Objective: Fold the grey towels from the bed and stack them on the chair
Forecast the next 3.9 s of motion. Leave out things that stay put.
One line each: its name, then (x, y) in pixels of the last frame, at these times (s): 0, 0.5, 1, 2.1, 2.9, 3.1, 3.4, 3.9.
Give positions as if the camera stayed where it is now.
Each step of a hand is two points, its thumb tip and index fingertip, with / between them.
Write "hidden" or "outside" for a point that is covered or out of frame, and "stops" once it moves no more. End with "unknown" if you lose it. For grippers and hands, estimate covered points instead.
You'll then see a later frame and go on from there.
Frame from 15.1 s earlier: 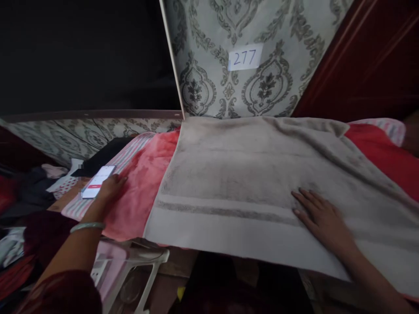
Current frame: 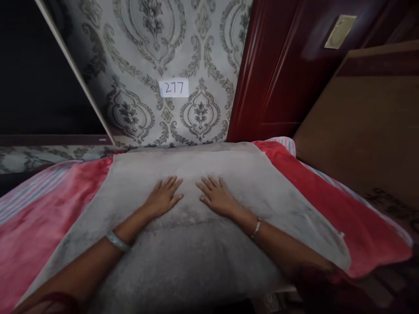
left hand: (178, 192)/(178, 178) (179, 193)/(179, 181) (125, 182)/(116, 179) (143, 167)/(138, 159) (142, 161)/(132, 155) (142, 161)/(132, 155) (142, 161)/(133, 155) (168, 197)/(172, 184)
right hand: (201, 195)/(199, 182) (261, 174)/(262, 168) (266, 175)/(268, 171) (266, 176)/(268, 171) (209, 175)/(206, 167) (239, 162)/(239, 156) (253, 159)/(255, 157) (217, 215)/(213, 197)

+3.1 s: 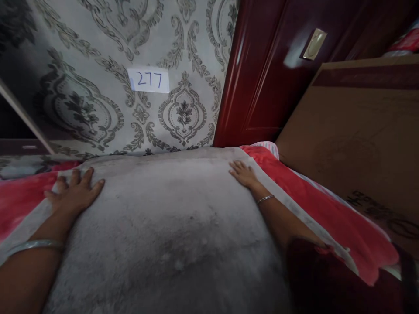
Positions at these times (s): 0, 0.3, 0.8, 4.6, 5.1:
grey towel: (174, 231) (174, 231) (174, 231) outside outside
left hand: (103, 176)/(89, 168) (104, 176)/(91, 168) (142, 228)/(148, 206) outside outside
right hand: (229, 171)/(228, 164) (244, 167)/(244, 164) (211, 247)/(204, 220) (358, 271)/(357, 274) (361, 277)/(368, 288)

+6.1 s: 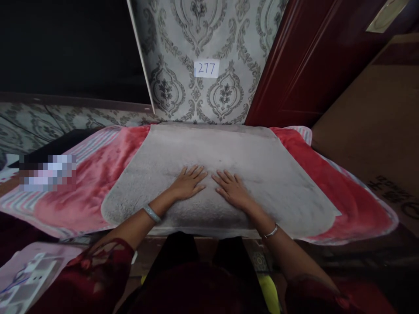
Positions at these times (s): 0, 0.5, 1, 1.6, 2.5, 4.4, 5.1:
grey towel: (213, 174) (213, 174) (213, 174) (213, 174) (210, 173) (221, 177) (212, 174)
left hand: (205, 186)/(207, 174) (205, 186)/(209, 175) (205, 183)/(209, 175) (180, 178)/(182, 167) (127, 171)/(124, 166) (122, 172)/(123, 168) (136, 170)/(137, 165)
right hand: (215, 189)/(211, 177) (217, 188)/(214, 176) (215, 186)/(213, 174) (289, 186)/(289, 178) (310, 185)/(317, 184) unknown

